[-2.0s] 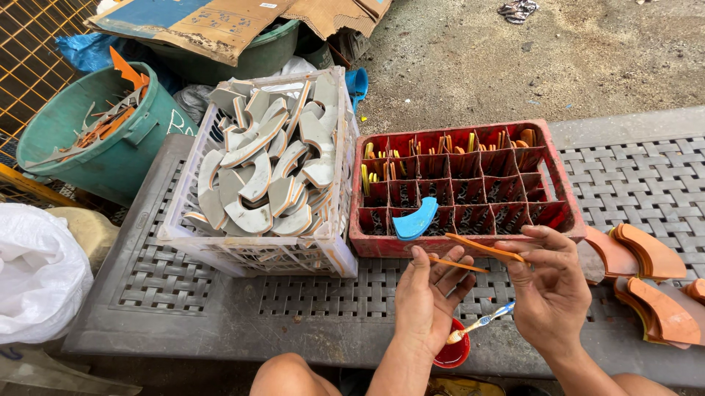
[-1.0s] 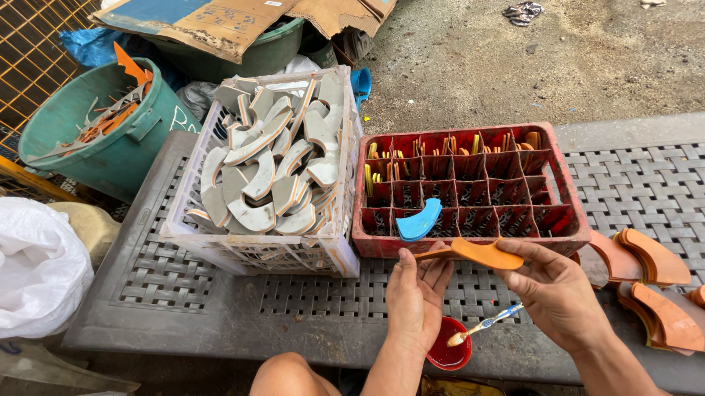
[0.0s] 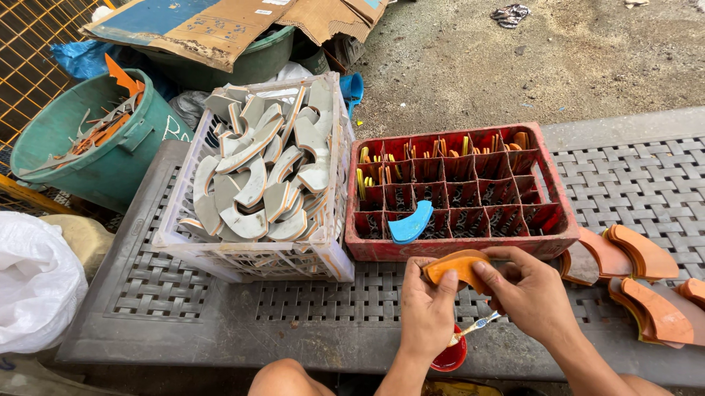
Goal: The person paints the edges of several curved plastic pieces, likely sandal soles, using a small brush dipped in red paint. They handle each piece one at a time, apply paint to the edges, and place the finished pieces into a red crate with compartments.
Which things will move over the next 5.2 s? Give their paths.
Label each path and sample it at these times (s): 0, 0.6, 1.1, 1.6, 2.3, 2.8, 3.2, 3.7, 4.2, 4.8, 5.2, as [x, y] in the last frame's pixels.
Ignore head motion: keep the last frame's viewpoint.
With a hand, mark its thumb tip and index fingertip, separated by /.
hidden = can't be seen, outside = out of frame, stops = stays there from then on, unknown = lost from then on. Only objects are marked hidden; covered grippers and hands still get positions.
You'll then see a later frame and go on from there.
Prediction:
pair of curved orange pieces: [459, 267] [480, 276] [473, 275] [484, 303] [453, 300] [390, 145] [391, 165] [387, 166] stops
pair of curved blue pieces: [412, 224] [412, 224] [412, 224] [412, 224] [412, 224] [412, 224] [412, 224] [412, 224] [412, 224] [414, 226] [424, 244]
left hand: [452, 268]/[445, 263] [469, 303]/[455, 271] [473, 298]/[460, 288] [446, 291]/[462, 293] [454, 338]/[441, 315] [389, 277]/[378, 256] [398, 291]/[390, 278] [399, 290]/[391, 279] [393, 287]/[385, 277] [403, 254]/[385, 213] [414, 265]/[407, 226]
right hand: [476, 267]/[483, 255] [480, 287]/[474, 254] [476, 282]/[474, 247] [502, 289]/[491, 258] [484, 289]/[475, 270] [425, 143]/[427, 132] [404, 171]/[408, 162] [408, 165]/[409, 165] [421, 166]/[413, 164] [437, 226]/[422, 209] [437, 247]/[429, 228]

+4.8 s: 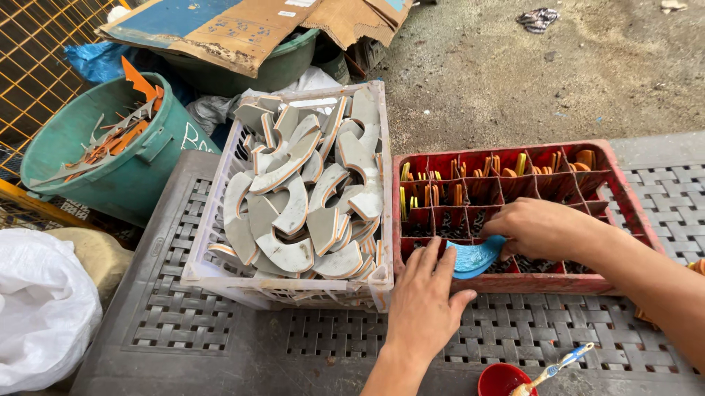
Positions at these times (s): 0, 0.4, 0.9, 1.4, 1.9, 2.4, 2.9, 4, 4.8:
pair of curved blue pieces: [476, 257] [501, 285] [486, 280] [485, 291] [461, 184] [449, 196] [448, 199] [463, 203] [463, 203]
blue and white toothbrush: [551, 371] [551, 371] [551, 371] [551, 371] [551, 371] [551, 371] [551, 371] [551, 371] outside
left hand: [475, 296]/[452, 247] [497, 315]/[487, 267] [494, 321]/[476, 270] [484, 326]/[475, 268] [492, 333]/[439, 238] [485, 329]/[444, 255] [484, 334]/[453, 267] [490, 337]/[468, 294] [697, 363]/[667, 347]
right hand: [506, 259]/[485, 239] [528, 295]/[511, 269] [516, 272]/[497, 241] [521, 286]/[504, 262] [470, 170]/[470, 159] [453, 200]/[452, 185] [456, 202]/[450, 197] [571, 374]/[538, 326] outside

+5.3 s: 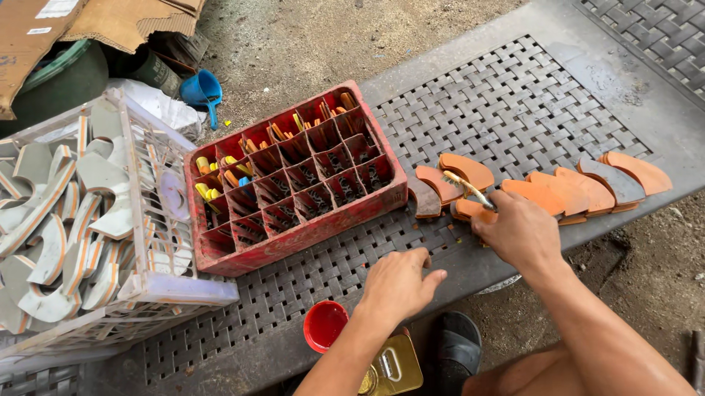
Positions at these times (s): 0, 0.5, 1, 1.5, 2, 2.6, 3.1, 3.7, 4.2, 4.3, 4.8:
blue and white toothbrush: [476, 192] [469, 190] [465, 196] [351, 211] [305, 230] [306, 248] [335, 323] [326, 329] [343, 348] [342, 350] [389, 272]
pair of curved orange pieces: [473, 209] [466, 209] [433, 241] [298, 278] [271, 289] [274, 319] [220, 299] [219, 300] [212, 301] [214, 301] [226, 296]
left hand: [444, 275]/[425, 269] [435, 293]/[418, 283] [416, 267]/[421, 256] [281, 302]/[285, 291] [284, 307]/[270, 292] [285, 360]/[274, 339] [245, 325]/[232, 317] [248, 325]/[233, 315] [247, 322]/[229, 314] [248, 322]/[231, 312] [255, 323]/[238, 309]
right hand: [475, 220]/[493, 207] [470, 223]/[487, 194] [440, 235]/[437, 221] [324, 247]/[330, 250] [289, 258]/[289, 240] [297, 280]/[286, 261] [373, 329]/[355, 306] [371, 333]/[342, 308] [379, 359]/[362, 337] [375, 360]/[361, 340] [417, 268]/[398, 268]

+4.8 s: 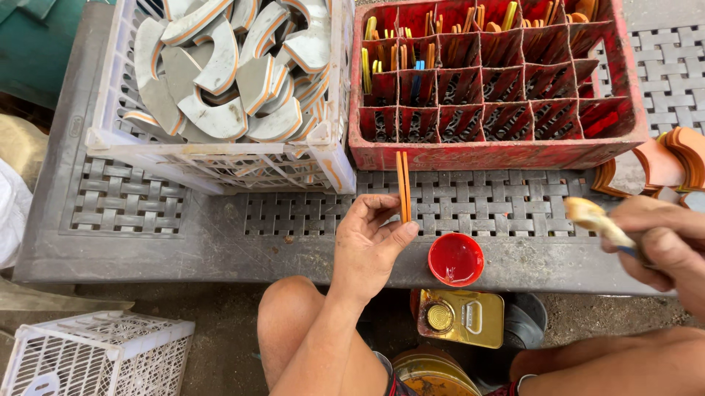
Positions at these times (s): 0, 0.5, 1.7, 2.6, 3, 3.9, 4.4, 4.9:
blue and white toothbrush: [617, 234] [488, 237] [505, 171] [506, 183] [512, 192] [484, 249] [517, 231] [498, 226]
pair of curved orange pieces: [403, 187] [440, 217] [441, 228] [436, 206] [449, 214] [457, 248] [451, 225] [445, 232]
left hand: [412, 228]/[394, 207] [428, 249]/[430, 215] [421, 267]/[432, 218] [434, 242]/[411, 202] [440, 250]/[425, 208] [445, 265]/[441, 197] [448, 254]/[462, 205] [422, 240]/[462, 238]
right hand: [627, 243]/[587, 233] [501, 257]/[490, 227] [518, 203]/[514, 177] [524, 214]/[509, 189] [528, 215]/[517, 191] [490, 260]/[485, 229] [466, 264]/[489, 227] [511, 239]/[498, 225]

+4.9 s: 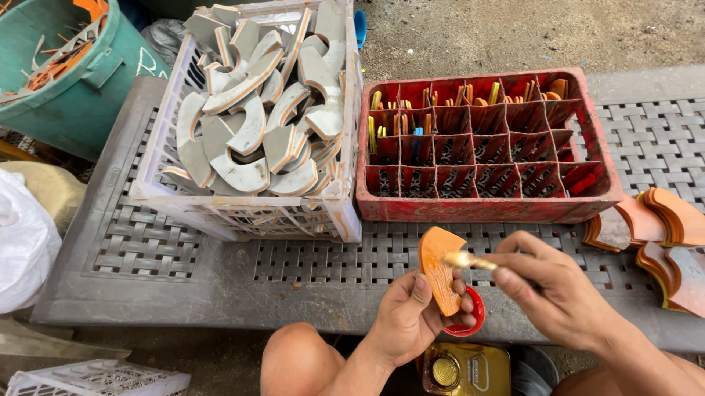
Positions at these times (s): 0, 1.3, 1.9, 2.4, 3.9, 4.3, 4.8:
blue and white toothbrush: [487, 265] [484, 267] [521, 223] [475, 261] [510, 227] [543, 221] [489, 257]
pair of curved orange pieces: [439, 270] [437, 275] [430, 250] [440, 241] [437, 243] [433, 244] [410, 249]
left hand: [419, 276]/[455, 276] [419, 290]/[452, 277] [439, 274]/[435, 254] [433, 268]/[418, 237] [433, 269]/[415, 241] [436, 269]/[416, 245] [409, 266]/[426, 243]
right hand: [498, 277]/[487, 264] [502, 269]/[495, 247] [524, 237]/[520, 209] [489, 274]/[491, 255] [519, 245]/[519, 228] [511, 255]/[535, 206] [439, 285]/[448, 264]

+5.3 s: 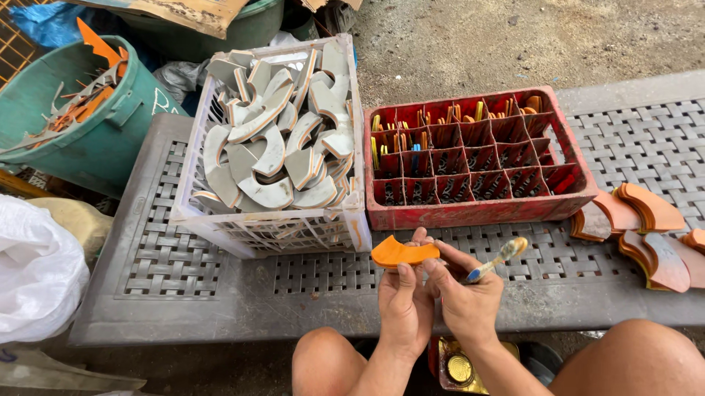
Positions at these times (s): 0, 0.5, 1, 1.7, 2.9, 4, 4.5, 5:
blue and white toothbrush: [491, 265] [498, 95] [452, 87] [437, 110] [434, 123] [434, 119] stops
pair of curved orange pieces: [403, 254] [461, 125] [438, 127] [438, 135] [431, 140] stops
left hand: [403, 265]/[416, 236] [487, 309]/[489, 296] [494, 318]/[496, 312] [490, 342]/[501, 331] [492, 342]/[502, 337] [490, 343]/[503, 344] [491, 344]/[499, 345] [494, 348]/[496, 335]
right hand: [429, 266]/[436, 246] [468, 126]/[470, 111] [444, 115]/[444, 109] [436, 141]/[440, 130] [436, 140]/[442, 131] [437, 141]/[447, 120] [438, 139]/[445, 124] [438, 136]/[446, 125]

